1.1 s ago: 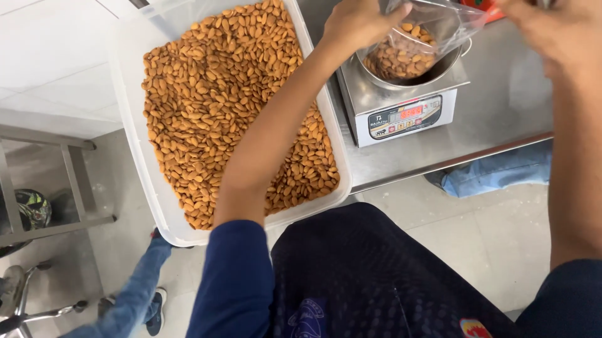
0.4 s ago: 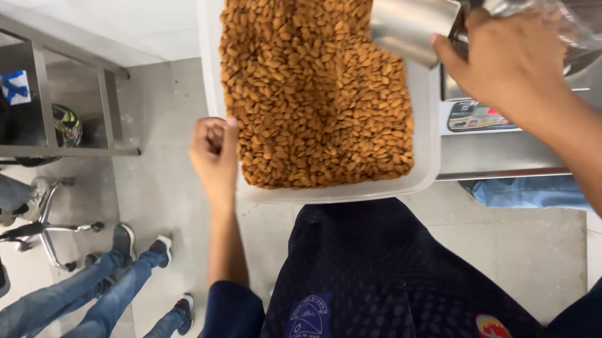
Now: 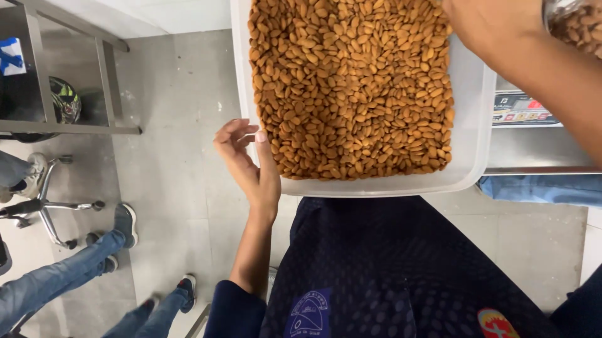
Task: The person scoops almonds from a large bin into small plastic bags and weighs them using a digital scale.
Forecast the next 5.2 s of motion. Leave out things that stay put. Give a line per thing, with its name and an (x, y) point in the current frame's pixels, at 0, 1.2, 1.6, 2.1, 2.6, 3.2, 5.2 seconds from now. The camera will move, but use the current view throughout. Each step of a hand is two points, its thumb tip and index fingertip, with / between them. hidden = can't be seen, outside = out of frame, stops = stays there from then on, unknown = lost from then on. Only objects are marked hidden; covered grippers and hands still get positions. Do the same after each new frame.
metal scoop: hidden (375, 86) (384, 81) (432, 92) (505, 87) outside hidden
small clear plastic bag of almonds: (581, 25) (581, 25) (581, 25) (581, 25) (581, 25) (573, 44) (594, 13)
left hand: (262, 134)/(239, 122) (260, 124)/(244, 118) (260, 124)/(245, 118) (262, 122)/(247, 117) (338, 46)/(324, 36) outside (485, 29)/outside
right hand: (460, 12)/(464, 17) (406, 104)/(412, 121) (424, 105)/(429, 124) (477, 118)/(490, 144) (544, 122)/(553, 148) outside unknown

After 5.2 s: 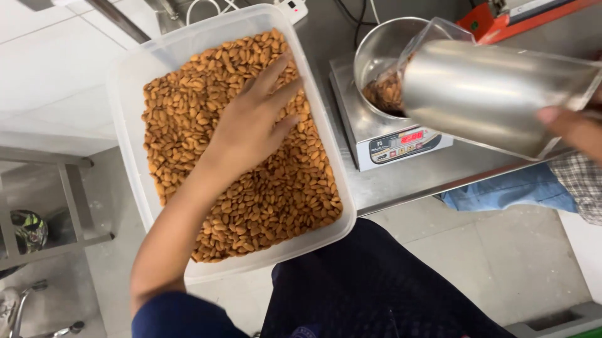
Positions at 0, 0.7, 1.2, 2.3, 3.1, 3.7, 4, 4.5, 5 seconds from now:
metal scoop: hidden (239, 43) (231, 41) (249, 57) (277, 93) (261, 149) (264, 148) (266, 151) (301, 161)
left hand: (298, 117)/(301, 78) (206, 232)/(177, 230) (202, 233)/(179, 230) (201, 232)/(183, 227) (204, 230)/(185, 225) (202, 229)/(184, 224) (203, 229)/(183, 223) (204, 228)/(185, 224) (194, 228)/(176, 224)

